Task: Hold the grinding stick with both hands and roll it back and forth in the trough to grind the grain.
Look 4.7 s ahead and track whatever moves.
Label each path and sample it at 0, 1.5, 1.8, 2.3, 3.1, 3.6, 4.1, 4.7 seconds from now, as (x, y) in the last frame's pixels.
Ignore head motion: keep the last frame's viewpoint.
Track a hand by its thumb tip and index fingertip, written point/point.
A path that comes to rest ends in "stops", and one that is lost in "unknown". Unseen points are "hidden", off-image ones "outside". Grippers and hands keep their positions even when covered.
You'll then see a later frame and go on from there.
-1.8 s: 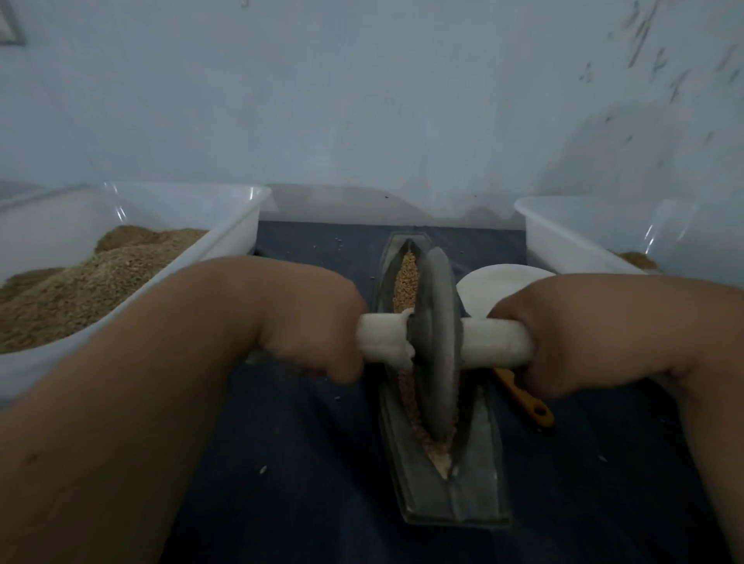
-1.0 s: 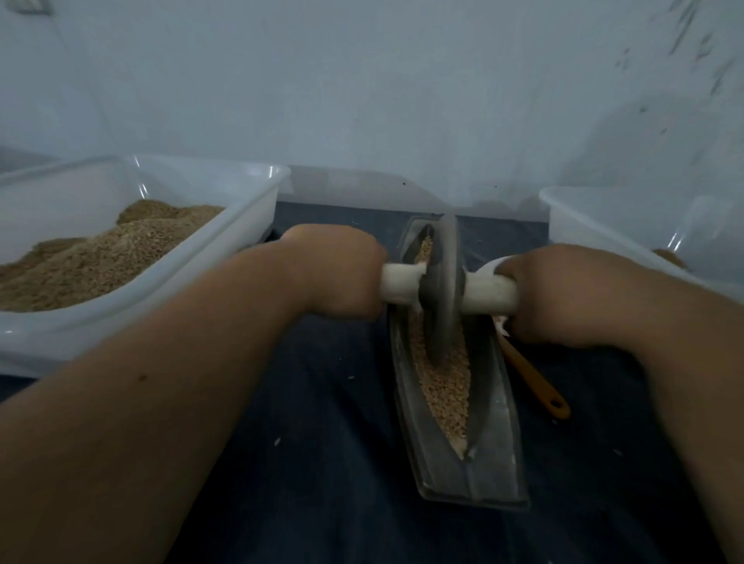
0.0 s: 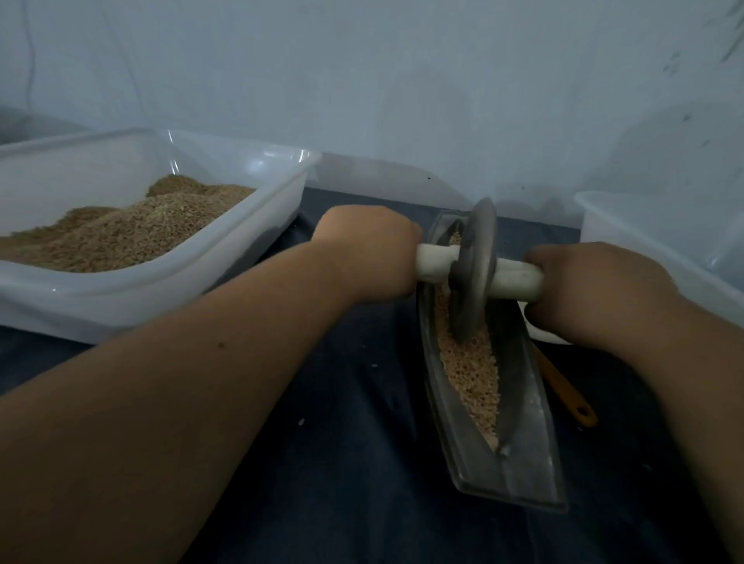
metal grinding wheel with white handles: (475, 271) (481, 296) (468, 265) (477, 304) (474, 295) (472, 289) (470, 280) (471, 273)
left hand: (408, 271)/(404, 255) (395, 314)/(385, 297) (406, 272)/(407, 253) (385, 326)/(374, 316) (384, 314)/(373, 307) (393, 311)/(384, 303) (400, 294)/(391, 273) (405, 284)/(405, 258)
right hand: (541, 305)/(539, 294) (543, 341)/(536, 327) (532, 291)/(535, 280) (555, 351)/(553, 335) (543, 342)/(534, 323) (536, 323)/(532, 308) (532, 317)/(529, 298) (530, 300)/(530, 286)

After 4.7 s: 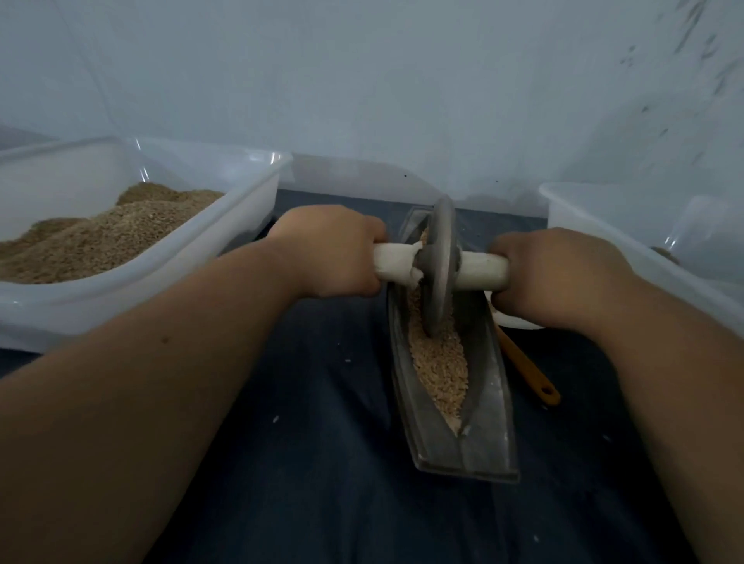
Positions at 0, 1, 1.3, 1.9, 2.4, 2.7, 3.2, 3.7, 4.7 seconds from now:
metal grinding wheel with white handles: (439, 266) (440, 262) (441, 268) (437, 271) (442, 286) (442, 287) (440, 258) (443, 287) (445, 286)
left hand: (377, 280)/(376, 254) (379, 264)/(378, 248) (379, 275)/(375, 257) (376, 294)/(371, 275) (364, 308)/(349, 302) (369, 311)/(351, 302) (380, 264)/(374, 250) (367, 313)/(350, 301) (367, 312)/(353, 300)
right hand: (497, 289)/(496, 275) (497, 281)/(506, 275) (497, 298)/(499, 284) (495, 296)/(495, 283) (510, 324)/(503, 308) (505, 323)/(497, 309) (493, 284)/(498, 275) (502, 325)/(499, 309) (504, 322)/(501, 306)

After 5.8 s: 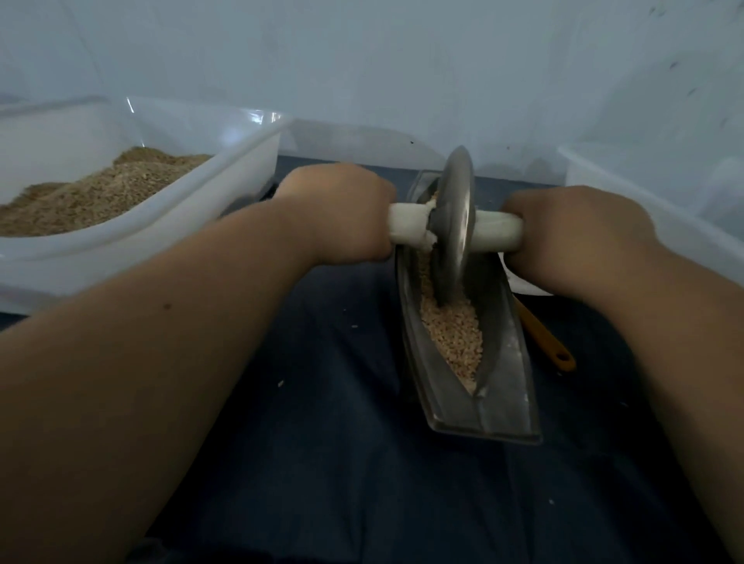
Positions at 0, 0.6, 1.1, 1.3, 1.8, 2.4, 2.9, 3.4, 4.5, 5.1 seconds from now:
metal grinding wheel with white handles: (453, 227) (457, 241) (451, 227) (457, 215) (458, 253) (455, 223) (456, 253) (449, 232) (454, 257) (451, 222)
left hand: (384, 241)/(373, 223) (379, 267)/(359, 250) (386, 247)/(377, 228) (389, 210)/(383, 200) (370, 282)/(354, 277) (389, 223)/(384, 209) (378, 279)/(366, 261) (381, 252)/(370, 231) (366, 290)/(353, 275) (390, 232)/(382, 211)
right hand: (518, 246)/(514, 237) (520, 286)/(515, 269) (518, 245)/(515, 239) (514, 236)/(515, 226) (520, 295)/(523, 281) (513, 246)/(517, 237) (524, 295)/(524, 284) (508, 250)/(512, 242) (528, 298)/(533, 284) (512, 241)/(514, 233)

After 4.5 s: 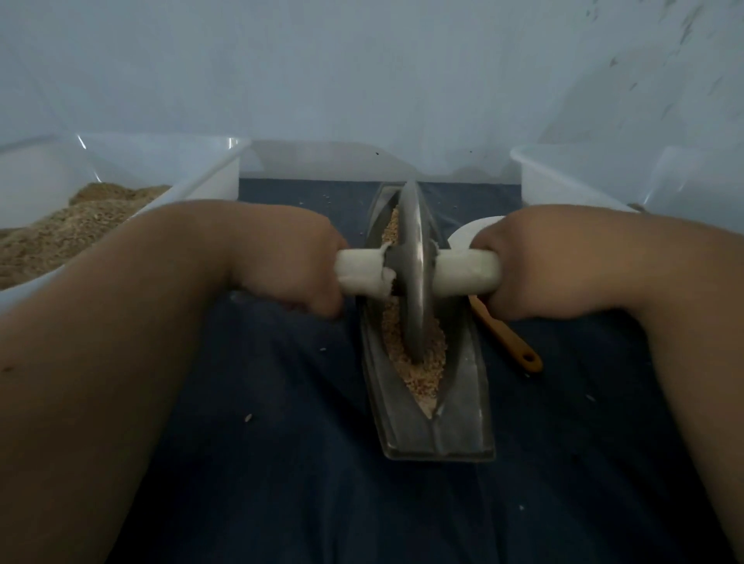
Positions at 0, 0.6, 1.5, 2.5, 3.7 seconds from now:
metal grinding wheel with white handles: (414, 271) (411, 235) (415, 264) (420, 276) (413, 256)
left hand: (331, 312)/(317, 298) (353, 250)/(343, 230) (337, 303)/(323, 299) (328, 316)/(310, 310) (344, 290)/(328, 274)
right hand: (489, 304)/(492, 290) (472, 248)/(473, 240) (477, 293)/(479, 283) (492, 314)/(474, 302) (470, 270)/(471, 259)

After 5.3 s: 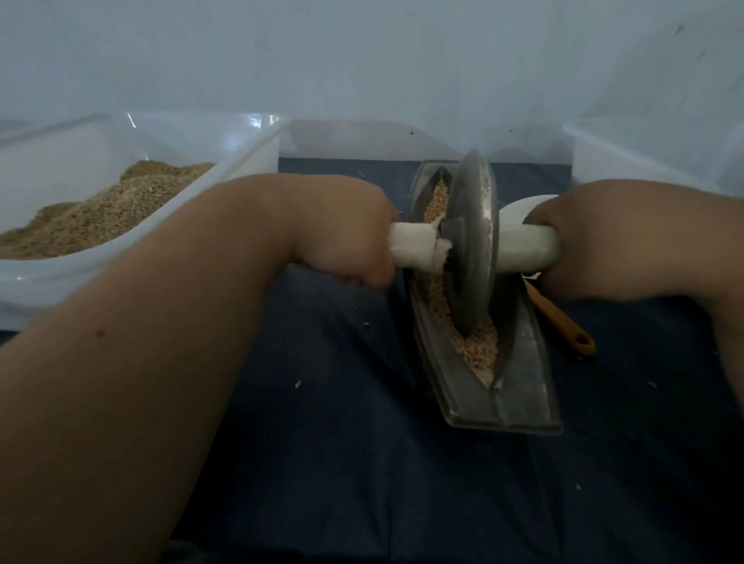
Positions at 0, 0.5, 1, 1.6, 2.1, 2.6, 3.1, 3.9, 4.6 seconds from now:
metal grinding wheel with white handles: (472, 244) (465, 227) (478, 239) (467, 249) (458, 211) (475, 260) (457, 214) (449, 200) (461, 236)
left hand: (376, 277)/(364, 268) (391, 253)/(379, 233) (393, 258)/(381, 239) (375, 286)/(363, 260) (387, 217)/(384, 201) (378, 304)/(365, 274) (392, 237)/(373, 212) (420, 210)/(398, 188) (423, 231)/(395, 237)
right hand: (509, 279)/(522, 264) (528, 258)/(527, 240) (539, 298)/(515, 279) (544, 287)/(529, 267) (520, 226)/(529, 213) (570, 308)/(548, 277) (512, 244)/(501, 198) (487, 198)/(475, 180) (496, 242)/(477, 226)

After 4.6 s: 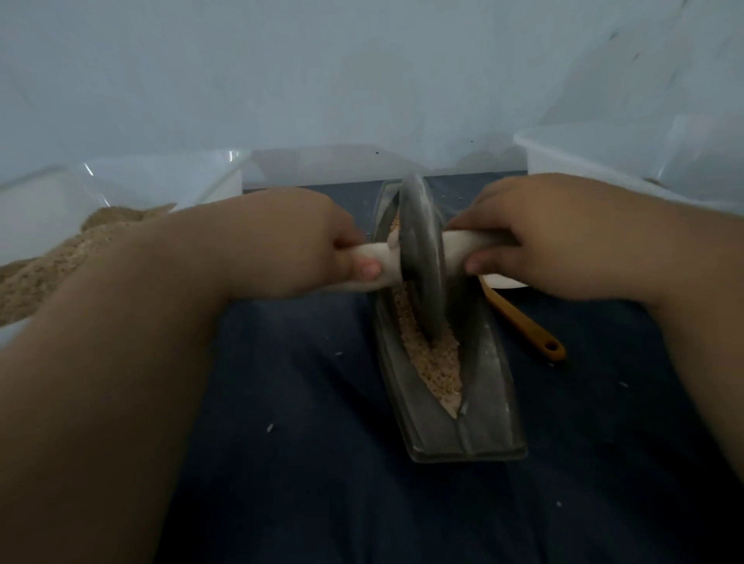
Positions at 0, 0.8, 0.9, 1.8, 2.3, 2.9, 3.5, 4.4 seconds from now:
metal grinding wheel with white handles: (422, 258) (439, 273) (436, 261) (434, 261) (409, 203) (426, 244) (427, 248) (424, 238)
left hand: (382, 258)/(359, 264) (388, 296)/(394, 263) (391, 280)/(398, 248) (390, 270)/(399, 250) (372, 207)/(376, 175) (386, 247)/(396, 228) (381, 252)/(390, 227) (383, 242)/(388, 218)
right hand: (455, 262)/(437, 245) (501, 273)/(464, 268) (476, 272)/(451, 257) (478, 277)/(443, 243) (444, 218)/(438, 170) (458, 256)/(431, 221) (464, 270)/(445, 234) (463, 243)/(437, 209)

